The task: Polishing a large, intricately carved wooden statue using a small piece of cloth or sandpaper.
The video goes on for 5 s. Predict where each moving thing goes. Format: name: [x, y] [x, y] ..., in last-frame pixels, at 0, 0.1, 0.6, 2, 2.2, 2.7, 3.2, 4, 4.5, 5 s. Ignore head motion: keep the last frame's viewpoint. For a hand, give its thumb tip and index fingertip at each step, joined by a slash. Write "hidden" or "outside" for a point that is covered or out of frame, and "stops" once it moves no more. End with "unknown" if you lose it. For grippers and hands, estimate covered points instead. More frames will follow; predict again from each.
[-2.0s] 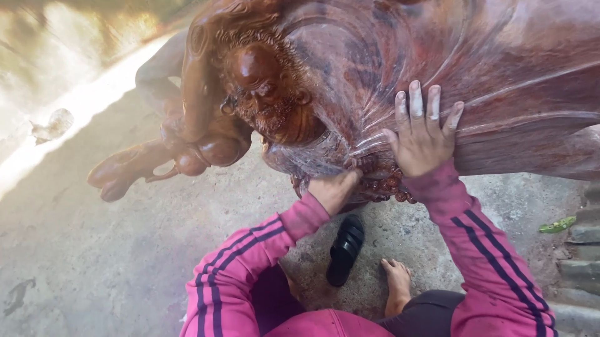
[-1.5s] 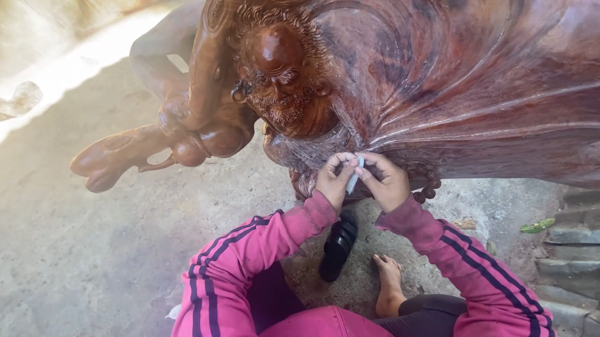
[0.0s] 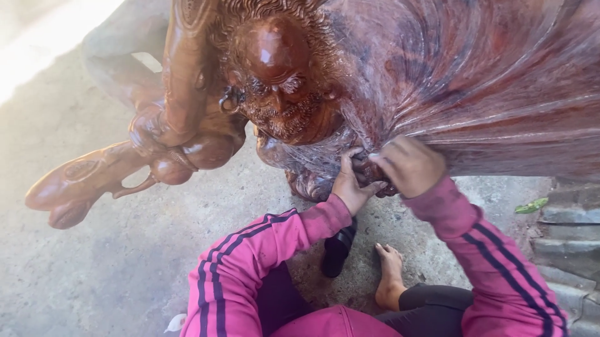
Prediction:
small folded pale blue sandpaper: [374, 155] [383, 155] hidden [467, 139] [496, 138] [508, 139] [537, 150] [550, 155] outside [570, 137]
right hand: [377, 156]/[385, 156] [380, 158]/[389, 159] [371, 159]/[380, 162] [477, 137]/[483, 148] [496, 141]/[496, 151] [511, 139]/[507, 145] [547, 135]/[549, 146] [579, 130]/[580, 140] outside [567, 121]/[565, 134]

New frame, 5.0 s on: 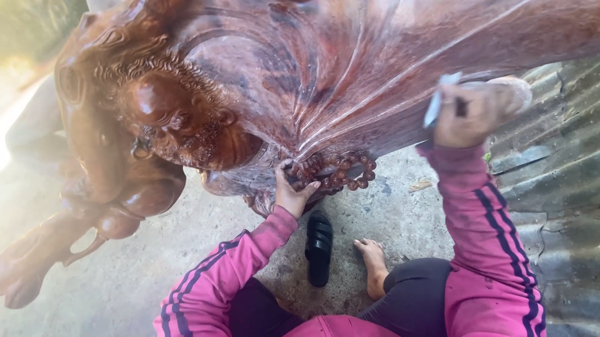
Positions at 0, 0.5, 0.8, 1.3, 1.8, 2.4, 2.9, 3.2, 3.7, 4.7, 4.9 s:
small folded pale blue sandpaper: [437, 99] [406, 109] [388, 114] [353, 121] [464, 48] [389, 94] [474, 70] [422, 73] [310, 13] [322, 3] [307, 3]
left hand: [314, 180]/[287, 161] [315, 182]/[287, 162] [317, 184]/[291, 161] [316, 183]/[290, 160] [316, 185]/[291, 161] [340, 164]/[336, 136] [383, 55]/[351, 6] [373, 101]/[361, 63] [334, 118]/[333, 94] [332, 114]/[332, 104] [334, 112]/[331, 106]
right hand: [429, 88]/[433, 98] [404, 99]/[417, 96] [388, 88]/[397, 106] [356, 98]/[355, 107] [470, 23]/[465, 40] [394, 73]/[401, 82] [510, 35]/[513, 46] [432, 44]/[444, 42] [318, 13]/[310, 11] [323, 3]/[322, 1] outside

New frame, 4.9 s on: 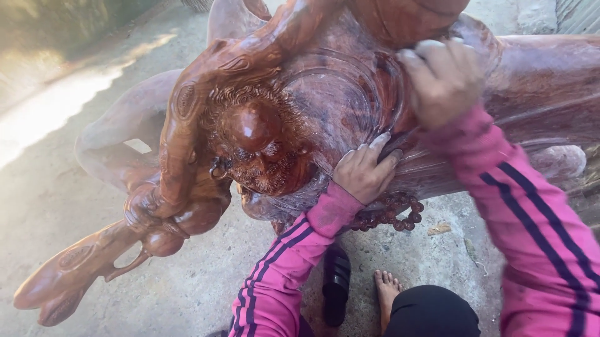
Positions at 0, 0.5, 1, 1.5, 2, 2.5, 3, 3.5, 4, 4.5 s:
small folded pale blue sandpaper: [401, 55] [433, 42] [393, 87] [383, 69] [380, 56] [375, 54] [360, 42] [355, 81] [368, 80] [373, 104]
left hand: [392, 155]/[391, 149] [390, 155]/[391, 149] [393, 158]/[393, 152] [390, 159]/[392, 150] [389, 163]/[391, 153] [387, 165]/[390, 155] [386, 167]/[390, 155] [380, 166]/[379, 160] [374, 157]/[375, 151] [368, 157]/[369, 143]
right hand: [410, 51]/[411, 53] [429, 45]/[428, 43] [393, 84]/[388, 78] [386, 68]/[381, 67] [382, 67]/[379, 65] [378, 62]/[379, 61] [367, 53]/[362, 46] [362, 87]/[360, 84] [367, 90]/[364, 86] [376, 105]/[368, 97]

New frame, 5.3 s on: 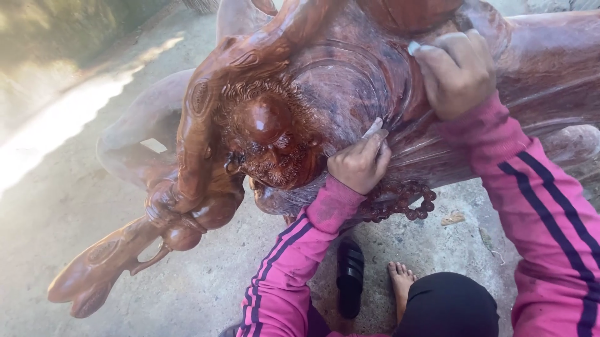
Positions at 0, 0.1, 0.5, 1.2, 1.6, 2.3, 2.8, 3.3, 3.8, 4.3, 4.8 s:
small folded pale blue sandpaper: [414, 49] [392, 39] [391, 36] [389, 31] [387, 28] [392, 24] [395, 22] [383, 167] [368, 173] [350, 166] [347, 167]
left hand: [375, 142]/[377, 132] [376, 142]/[377, 131] [384, 141]/[383, 136] [384, 148]/[382, 143] [383, 147]/[384, 140] [381, 145]/[383, 138] [379, 149]/[383, 134] [383, 216]/[388, 193] [363, 230]/[366, 211] [309, 191]/[327, 179] [307, 186]/[328, 177]
right hand: [417, 49]/[419, 54] [401, 31]/[405, 41] [367, 8]/[376, 22] [388, 15]/[399, 31] [390, 14]/[404, 41] [387, 11]/[402, 36] [403, 18]/[413, 34] [378, 144]/[388, 146] [367, 166]/[372, 160] [355, 170]/[365, 169] [353, 170]/[369, 171]

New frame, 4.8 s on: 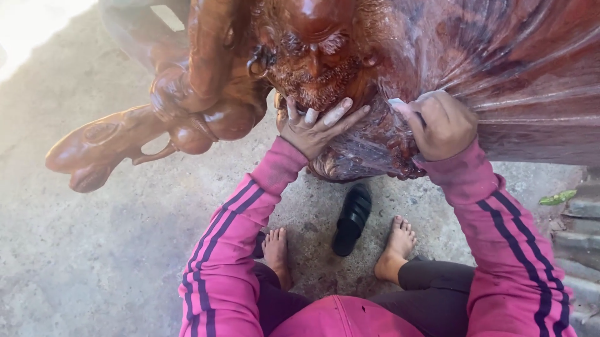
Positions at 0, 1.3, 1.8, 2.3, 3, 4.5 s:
small folded pale blue sandpaper: [396, 103] [407, 99] [404, 105] [388, 89] [314, 160] [345, 115]
left hand: [340, 117]/[369, 110] [335, 122]/[368, 110] [337, 120]/[369, 106] [339, 126]/[366, 108] [317, 166]/[316, 146] [309, 239]/[319, 202]
right hand: [402, 108]/[422, 114] [401, 79]/[418, 87] [402, 84]/[416, 92] [386, 67]/[401, 76] [320, 154]/[320, 156] [349, 100]/[353, 102]

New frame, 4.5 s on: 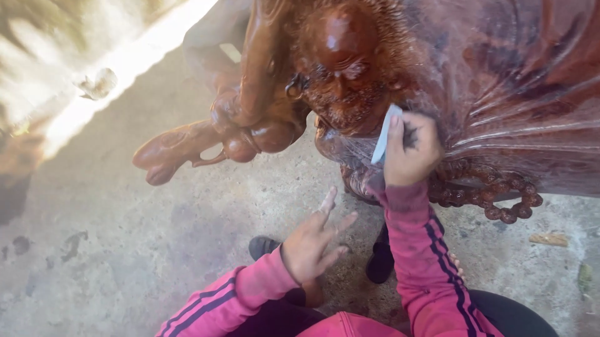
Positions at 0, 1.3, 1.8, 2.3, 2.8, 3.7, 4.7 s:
small folded pale blue sandpaper: [385, 134] [346, 154] [364, 153] [351, 153] [354, 159] [358, 150] [329, 185]
left hand: [339, 247]/[352, 212] [332, 258]/[347, 223] [333, 255]/[348, 221] [336, 256]/[351, 223] [336, 255]/[353, 222] [334, 259]/[351, 224] [314, 197]/[313, 179]
right hand: [391, 121]/[394, 122] [363, 140]/[368, 145] [383, 132]/[387, 141] [367, 140]/[372, 145] [366, 142]/[372, 144] [372, 130]/[377, 138] [337, 173]/[340, 170]

